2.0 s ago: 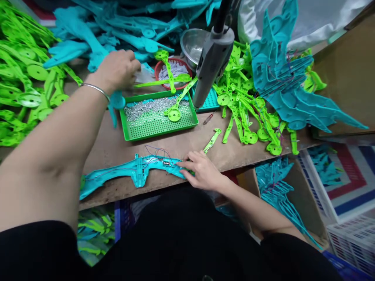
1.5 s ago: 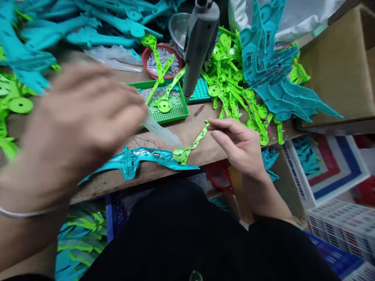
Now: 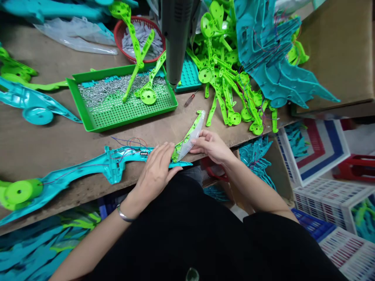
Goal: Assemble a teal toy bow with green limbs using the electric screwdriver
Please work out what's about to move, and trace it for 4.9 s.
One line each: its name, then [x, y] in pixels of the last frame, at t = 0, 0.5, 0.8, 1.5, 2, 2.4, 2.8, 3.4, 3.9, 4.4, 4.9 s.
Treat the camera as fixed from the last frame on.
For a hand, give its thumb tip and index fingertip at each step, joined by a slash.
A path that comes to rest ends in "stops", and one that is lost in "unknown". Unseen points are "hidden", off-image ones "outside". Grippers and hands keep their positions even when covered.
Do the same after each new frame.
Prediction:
green limb cover, smooth: hidden hidden hidden hidden [235, 75] [194, 153] [194, 130] [194, 129] stops
left hand: [181, 168]/[178, 145] [179, 166]/[183, 149] [177, 164]/[184, 151] [177, 163]/[183, 151] [175, 168]/[185, 152] [173, 167]/[189, 156] [187, 159]/[190, 145] [184, 152]/[188, 138] [184, 153]/[189, 137] [186, 154]/[191, 137] [185, 155]/[187, 137]
right hand: [190, 141]/[193, 138] [186, 141]/[193, 140] [197, 119]/[205, 124] [234, 103]/[234, 102] [232, 111]/[229, 106] [210, 146]/[203, 143] [205, 114]/[207, 112] [202, 112]/[201, 110] [201, 112]/[201, 111] [199, 111]/[202, 112] [194, 124]/[202, 118]

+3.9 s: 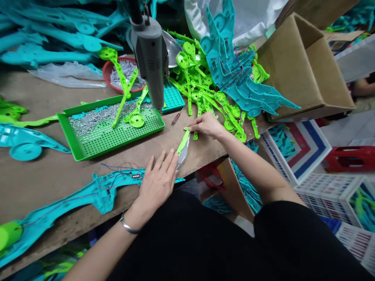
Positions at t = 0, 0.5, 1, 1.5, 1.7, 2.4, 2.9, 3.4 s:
clear plastic blade insert: [183, 154] [183, 154] [181, 156] [179, 160] [178, 163] [180, 160] [168, 164] [168, 164]
green limb cover, smooth: [183, 144] [182, 144] [180, 143] [181, 147] [182, 146] [180, 150] [175, 151] [168, 157]
left hand: [175, 170]/[178, 154] [177, 171]/[180, 154] [176, 172]/[177, 154] [176, 174]/[172, 151] [177, 175]/[173, 152] [164, 174]/[164, 168] [163, 174]/[162, 167] [155, 173]/[158, 167]
right hand: [187, 128]/[188, 127] [185, 128]/[188, 128] [181, 141]/[189, 134] [177, 145]/[182, 147] [173, 154]/[178, 152] [171, 160]/[179, 153] [158, 181]/[163, 167] [170, 143]/[178, 132]

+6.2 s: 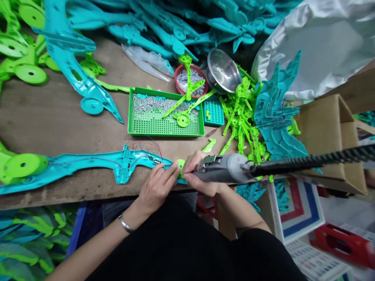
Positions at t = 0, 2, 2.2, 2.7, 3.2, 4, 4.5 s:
grey electric screwdriver: hidden hidden [261, 118] [235, 101] [276, 121] [255, 124] [260, 118]
left hand: [174, 179]/[181, 171] [174, 177]/[187, 168] [174, 177]/[187, 168] [173, 177]/[186, 168] [175, 177]/[187, 168] [175, 176]/[186, 167] [179, 178]/[194, 168]

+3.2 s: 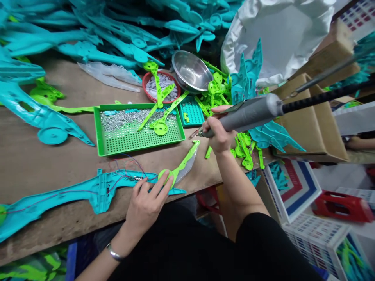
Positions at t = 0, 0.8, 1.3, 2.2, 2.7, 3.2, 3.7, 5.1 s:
teal bow half with wires: [102, 190] [102, 190] [102, 190] [103, 186] [109, 192] [105, 189] [133, 190] [129, 200]
clear plastic blade insert: [187, 168] [187, 168] [187, 168] [191, 162] [191, 168] [193, 164] [208, 164] [211, 167]
green limb cover, smooth: [183, 164] [183, 164] [183, 164] [179, 159] [181, 163] [180, 165] [204, 156] [204, 154]
assembled green limb with clear blade: [2, 212] [2, 212] [2, 212] outside outside outside outside outside
grey electric screwdriver: [243, 116] [228, 121] [231, 118] [204, 83] [208, 106] [204, 112] stops
left hand: [163, 189]/[173, 177] [163, 188]/[172, 177] [165, 191]/[177, 179] [160, 181]/[169, 163] [167, 189]/[177, 176] [109, 208]/[82, 178] [146, 191]/[143, 176] [171, 174]/[170, 175]
right hand: [210, 115]/[213, 111] [202, 130]/[205, 125] [197, 131]/[197, 119] [183, 116]/[190, 106] [187, 129]/[192, 116] [180, 165]/[192, 151] [175, 168]/[174, 166] [178, 177]/[175, 178]

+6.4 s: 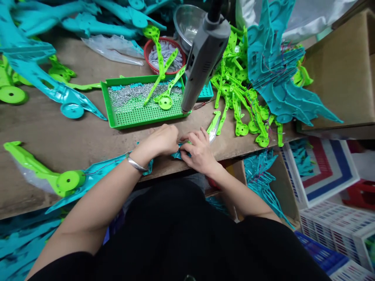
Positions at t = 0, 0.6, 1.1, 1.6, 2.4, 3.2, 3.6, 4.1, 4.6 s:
teal bow cover shell: [25, 55] [25, 55] [5, 41] outside [109, 112] [106, 110] [103, 115] [128, 144] [154, 164]
small green button: hidden hidden hidden hidden [169, 155] [168, 158] [178, 152] [198, 169] hidden
right hand: [182, 149]/[180, 151] [181, 149]/[181, 151] [201, 123]/[198, 121] [198, 92]/[192, 91] [174, 155]/[166, 154] [172, 160]/[169, 159] [189, 134]/[187, 130] [193, 85]/[191, 86] [174, 123]/[165, 116]

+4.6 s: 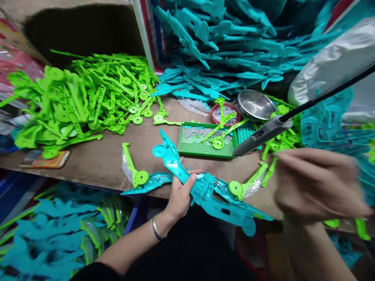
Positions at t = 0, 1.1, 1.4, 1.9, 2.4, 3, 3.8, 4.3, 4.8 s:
teal bow cover shell: [200, 190] [198, 198] [195, 198] [173, 164] [187, 175] [177, 174] [176, 183] [175, 189] [176, 191]
small green button: hidden [237, 230] [244, 230] [220, 168] [221, 181] [223, 203] hidden hidden hidden
small green button: [275, 155] [170, 147] [166, 145] [123, 129] [153, 137] [140, 133] [138, 131] [146, 146] [153, 152]
left hand: [196, 173]/[192, 167] [196, 185]/[195, 180] [193, 184]/[193, 183] [163, 149]/[151, 143] [187, 164]/[187, 162] [168, 154]/[168, 146] unknown
right hand: [236, 164]/[230, 156] [177, 147]/[171, 148] [173, 147]/[167, 144] [225, 152]/[221, 142] [155, 143]/[153, 132] [139, 139]/[137, 132] [137, 134]/[132, 132] [143, 148]/[138, 144] [150, 155]/[150, 152]

